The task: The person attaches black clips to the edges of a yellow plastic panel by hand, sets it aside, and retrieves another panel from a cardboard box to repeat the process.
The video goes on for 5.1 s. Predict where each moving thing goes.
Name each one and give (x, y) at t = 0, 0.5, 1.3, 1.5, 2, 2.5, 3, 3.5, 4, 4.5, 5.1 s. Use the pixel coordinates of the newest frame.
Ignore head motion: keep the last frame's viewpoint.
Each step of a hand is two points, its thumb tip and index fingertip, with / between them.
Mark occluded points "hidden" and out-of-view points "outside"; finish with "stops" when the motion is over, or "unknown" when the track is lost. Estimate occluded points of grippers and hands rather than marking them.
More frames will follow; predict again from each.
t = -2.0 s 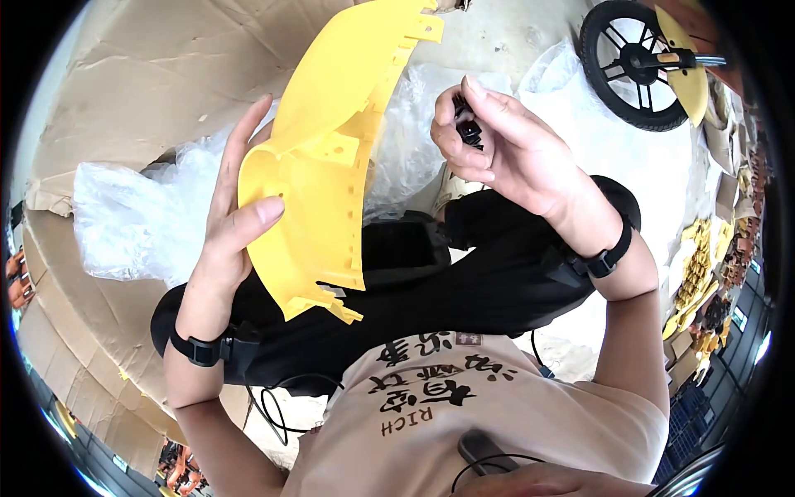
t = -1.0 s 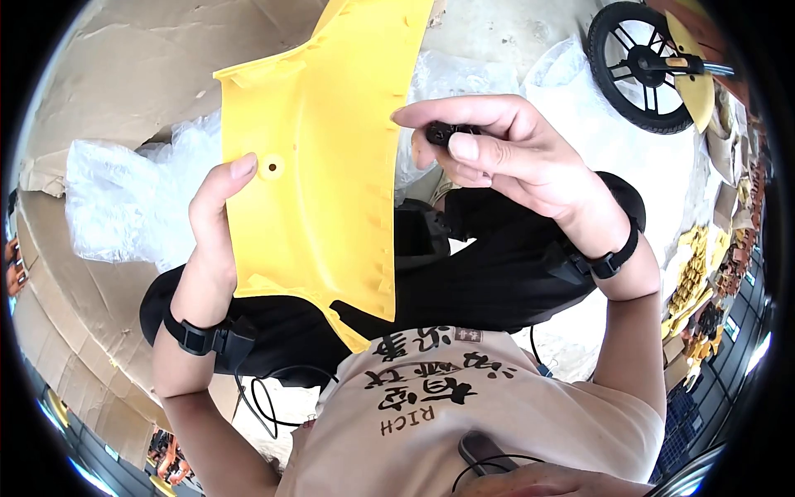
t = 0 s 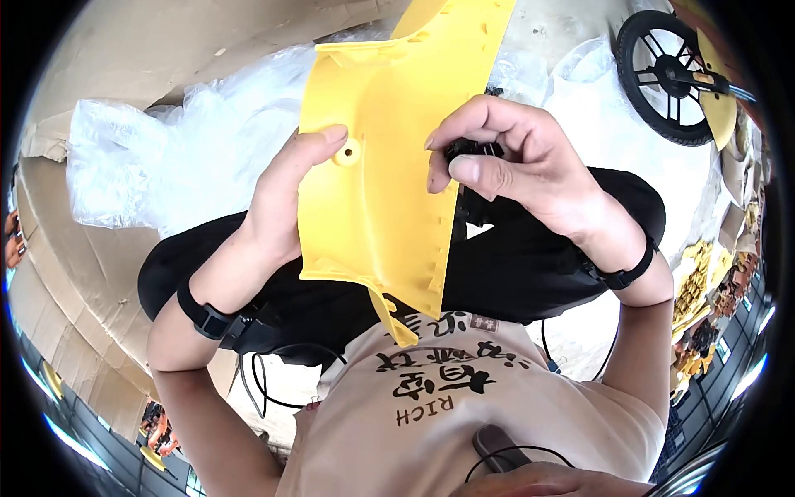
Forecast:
yellow plastic panel: (388, 155) (399, 187) (397, 215) (398, 216) (406, 215) (406, 152) (429, 151) (402, 209) (400, 212) (404, 146) (404, 134)
handful of black clips: (475, 152) (469, 160) (462, 166) (459, 167) (455, 171) hidden hidden hidden hidden hidden hidden
black clip: (455, 152) (417, 173) (404, 175) (401, 175) (410, 185) (417, 168) (407, 176) (411, 168) (416, 176) (411, 164) (396, 162)
left hand: (335, 123)/(380, 121) (377, 129)/(404, 125) (392, 150)/(411, 136) (387, 144)/(412, 136) (404, 173)/(420, 148) (415, 188)/(412, 105) (417, 191)/(399, 96) (398, 173)/(404, 109) (402, 181)/(418, 121) (408, 184)/(393, 102) (392, 175)/(379, 99)
right hand: (463, 161)/(429, 144) (440, 173)/(420, 163) (425, 171)/(401, 167) (427, 168)/(411, 178) (424, 185)/(414, 180) (447, 154)/(435, 174) (449, 175)/(427, 189) (431, 182)/(413, 159) (438, 194)/(412, 165) (432, 170)/(419, 159) (418, 171)/(405, 155)

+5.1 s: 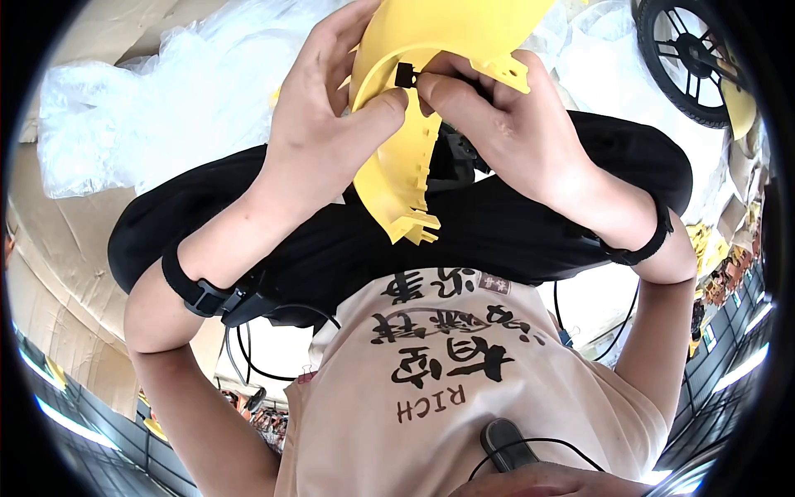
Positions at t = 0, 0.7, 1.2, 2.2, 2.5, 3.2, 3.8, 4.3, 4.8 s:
yellow plastic panel: (416, 43) (406, 114) (411, 76) (424, 51) (422, 51) (384, 79) (382, 48) (385, 48) (388, 53)
black clip: (406, 76) (416, 73) (413, 61) hidden hidden (387, 100) (394, 96) (399, 94) (405, 105)
black clip: hidden (432, 80) outside outside outside hidden hidden hidden hidden
left hand: (399, 92)/(385, 2) (384, 71)/(375, 32) (366, 69)/(381, 15) (371, 89)/outside (366, 94)/outside (360, 51)/(368, 14) (368, 56)/(370, 9) (364, 50)/(354, 1) (368, 59)/(352, 0)
right hand: (435, 87)/(418, 68) (454, 87)/(461, 96) outside/(537, 2) outside/(597, 7) outside/(573, 9) (425, 100)/(420, 89) (416, 112)/(410, 93) (417, 105)/(421, 83) (433, 103)/(426, 90)

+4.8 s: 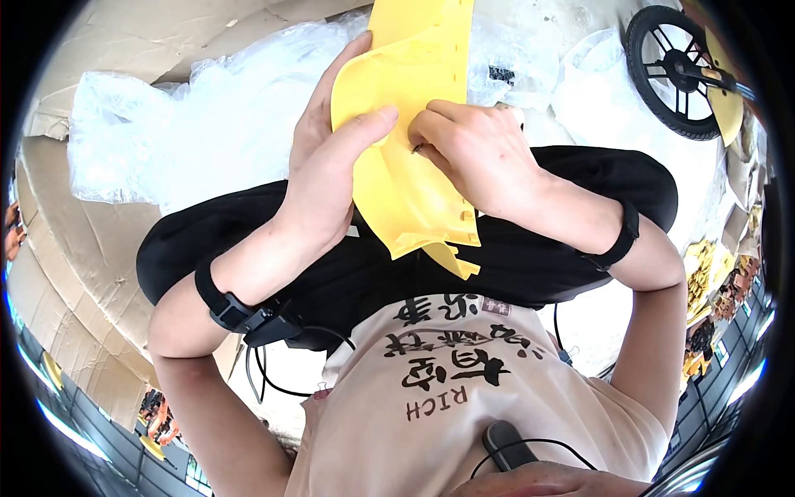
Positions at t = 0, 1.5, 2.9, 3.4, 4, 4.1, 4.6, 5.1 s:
yellow plastic panel: (404, 106) (429, 109) (417, 103) (424, 96) (421, 93) (419, 95) (425, 112) (401, 105)
handful of black clips: hidden (530, 131) (526, 116) (522, 119) (516, 111) (513, 116) (503, 112) (492, 109)
black clip: (416, 148) (480, 154) (474, 132) (476, 136) (473, 126) (467, 129) (464, 112) (435, 99)
black clip: hidden (561, 50) (536, 6) (542, 38) (541, 24) (535, 36) (537, 18) outside
left hand: (389, 111)/(374, 58) (378, 142)/(411, 60) (378, 126)/(387, 41) (369, 123)/(408, 46) (371, 120)/(407, 41) (370, 123)/(406, 45) (399, 133)/(413, 57) (383, 112)/(381, 37)
right hand: (439, 146)/(433, 135) (505, 161)/(477, 164) (498, 127)/(468, 145) (487, 123)/(485, 156) (484, 109)/(481, 146) (477, 113)/(478, 148) (485, 103)/(470, 159) (492, 76)/(455, 111)

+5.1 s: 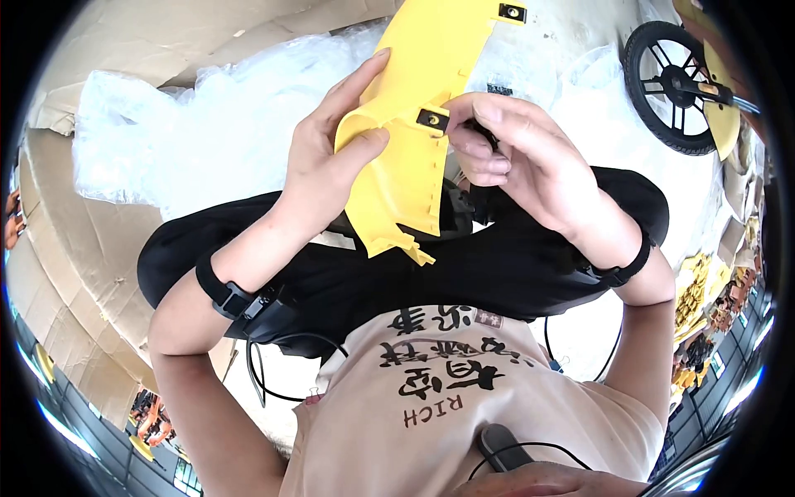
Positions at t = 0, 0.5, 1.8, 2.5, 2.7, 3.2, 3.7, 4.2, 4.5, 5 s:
yellow plastic panel: (400, 124) (408, 136) (406, 165) (408, 176) (408, 177) (401, 182) (404, 191) (404, 191) (391, 159) (378, 138)
handful of black clips: (484, 133) (510, 157) hidden hidden hidden (468, 167) (460, 168) (449, 156) (442, 148) (451, 123)
black clip: (432, 119) (394, 83) (382, 55) (397, 63) (399, 64) (385, 69) (393, 81) (391, 80) (354, 46) (327, 35)
black clip: hidden hidden (437, 143) (426, 160) (426, 161) (411, 168) (404, 181) (399, 179) (373, 147) (350, 122)
left hand: (382, 131)/(384, 58) (384, 135)/(390, 90) (364, 113)/(389, 119) (374, 124)/(399, 131) (375, 123)/(399, 131) (365, 127)/(389, 135) (368, 137)/(392, 145) (369, 133)/(385, 143) (344, 111)/(370, 118) (326, 97)/(357, 100)
right hand: (485, 102)/(450, 134) (489, 108)/(428, 116) (453, 130)/(426, 142) (441, 154)/(424, 161) (441, 152)/(423, 159) (419, 169)/(415, 164) (415, 176)/(407, 175) (417, 173)/(397, 178) (456, 130)/(401, 124) (470, 119)/(420, 108)

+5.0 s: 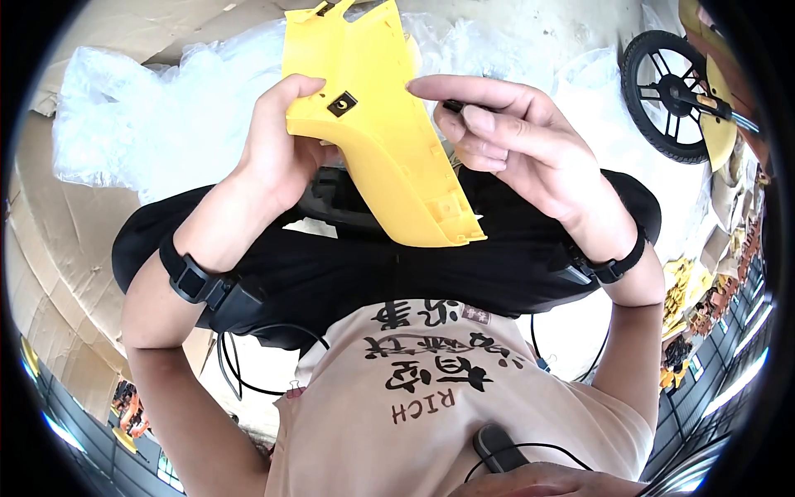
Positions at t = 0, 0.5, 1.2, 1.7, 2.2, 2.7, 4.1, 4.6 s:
yellow plastic panel: (370, 122) (364, 115) (364, 115) (356, 122) (345, 114) (349, 106) (22, 256) (43, 319)
handful of black clips: (457, 108) (483, 124) (514, 147) (496, 170) (472, 171) hidden hidden hidden
black clip: (324, 9) hidden hidden (302, 25) (288, 22) hidden hidden hidden
black clip: (342, 103) (336, 95) (337, 95) (339, 104) (331, 95) (319, 84) hidden hidden
black clip: hidden (453, 138) (462, 176) (439, 182) (419, 170) (431, 153) hidden hidden
left hand: (318, 74)/(350, 80) (307, 71)/(337, 75) (304, 78)/(335, 83) (298, 83)/(325, 85) (289, 79)/(311, 79) (293, 72)/(317, 69) unknown
right hand: (480, 106)/(423, 90) (473, 129)/(457, 146) (469, 164)/(472, 175) (448, 170)/(471, 186) (426, 167)/(437, 173) (449, 134)/(410, 142) outside unknown

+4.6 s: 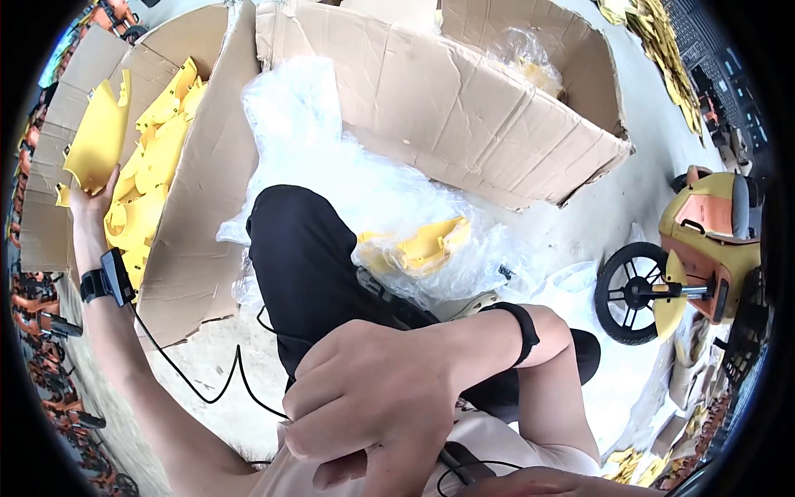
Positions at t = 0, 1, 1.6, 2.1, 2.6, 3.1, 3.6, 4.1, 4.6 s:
yellow plastic panel: (97, 139) (170, 93) hidden hidden hidden hidden hidden hidden hidden
yellow plastic panel: (420, 246) (420, 246) (420, 246) (420, 246) (442, 247) (443, 237) (441, 245) (456, 229) (486, 257)
handful of black clips: hidden hidden (589, 262) (612, 282) hidden hidden hidden (611, 290) hidden
left hand: (81, 167)/(91, 159) (156, 111)/(154, 97) outside (434, 262)/(430, 247) (455, 252)/(449, 248) (452, 262)/(443, 246) (446, 255)/(442, 252) (463, 242)/(452, 234) (450, 306)/(480, 311)
right hand: (328, 496)/outside (520, 229)/(509, 215) (597, 258)/(584, 238) (619, 278)/(608, 260) (621, 283)/(609, 270) (624, 286)/(610, 277) (627, 288)/(611, 283) (620, 279)/(601, 281) (522, 303)/(528, 328)

